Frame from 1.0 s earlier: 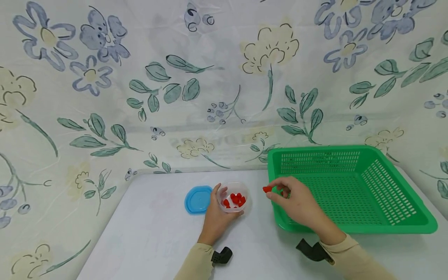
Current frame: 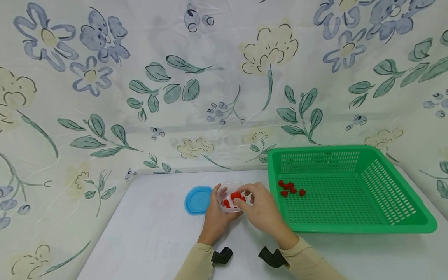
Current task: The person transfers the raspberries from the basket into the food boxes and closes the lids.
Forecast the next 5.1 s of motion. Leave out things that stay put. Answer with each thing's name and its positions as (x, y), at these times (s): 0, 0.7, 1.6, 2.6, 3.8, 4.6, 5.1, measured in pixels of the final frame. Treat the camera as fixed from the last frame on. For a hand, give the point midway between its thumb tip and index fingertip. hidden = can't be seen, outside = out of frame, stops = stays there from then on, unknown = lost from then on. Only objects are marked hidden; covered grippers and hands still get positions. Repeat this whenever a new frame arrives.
right hand: (225, 196) (220, 196) (219, 196) (227, 189) (267, 157) (274, 162) (273, 173)

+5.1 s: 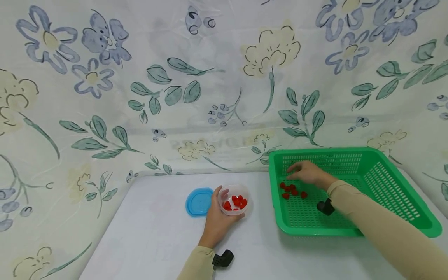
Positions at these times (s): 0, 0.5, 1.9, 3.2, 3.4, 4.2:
red raspberry: (283, 185) (283, 185) (282, 181) (279, 184) (273, 188) (246, 196)
right hand: (274, 175) (272, 183) (270, 181) (264, 185) (259, 188) (234, 196)

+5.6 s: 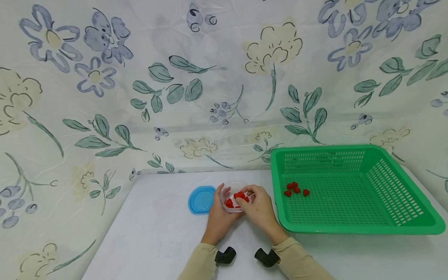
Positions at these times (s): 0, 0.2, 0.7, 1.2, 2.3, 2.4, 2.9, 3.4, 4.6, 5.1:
right hand: (228, 194) (229, 194) (230, 196) (230, 196) (224, 194) (225, 192) (239, 182) (258, 166) (279, 159) (281, 172)

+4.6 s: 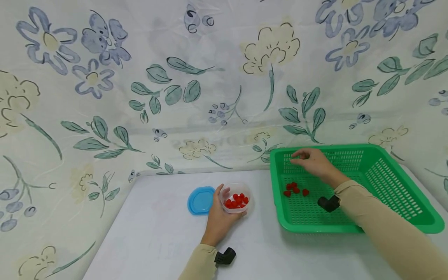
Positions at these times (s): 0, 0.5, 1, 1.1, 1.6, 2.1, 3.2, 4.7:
red raspberry: (294, 185) (294, 185) (294, 185) (294, 185) (294, 185) (295, 184) (297, 181) (279, 178)
right hand: (278, 159) (280, 172) (280, 184) (280, 184) (281, 185) (281, 184) (282, 185) (264, 178)

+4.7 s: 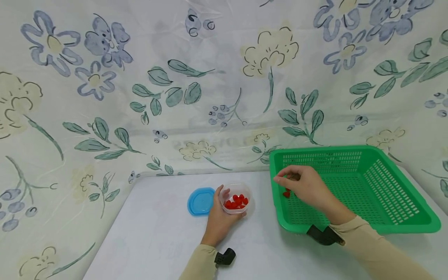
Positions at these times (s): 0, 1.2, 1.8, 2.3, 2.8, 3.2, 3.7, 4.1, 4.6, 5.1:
red raspberry: (278, 178) (236, 195) (236, 196) (236, 197) (236, 197) (236, 197) hidden hidden hidden hidden
right hand: (263, 178) (225, 193) (223, 195) (223, 195) (223, 196) (223, 196) (222, 196) (225, 192) (236, 186) (251, 173)

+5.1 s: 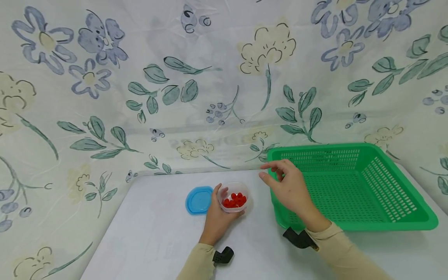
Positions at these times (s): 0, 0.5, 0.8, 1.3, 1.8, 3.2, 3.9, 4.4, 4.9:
red raspberry: (286, 186) (286, 186) (286, 186) (286, 186) (286, 186) (286, 186) (285, 184) (283, 176) (286, 169)
right hand: (249, 171) (265, 159) (269, 154) (273, 158) (273, 167) (274, 186) (273, 184) (270, 176) (273, 171)

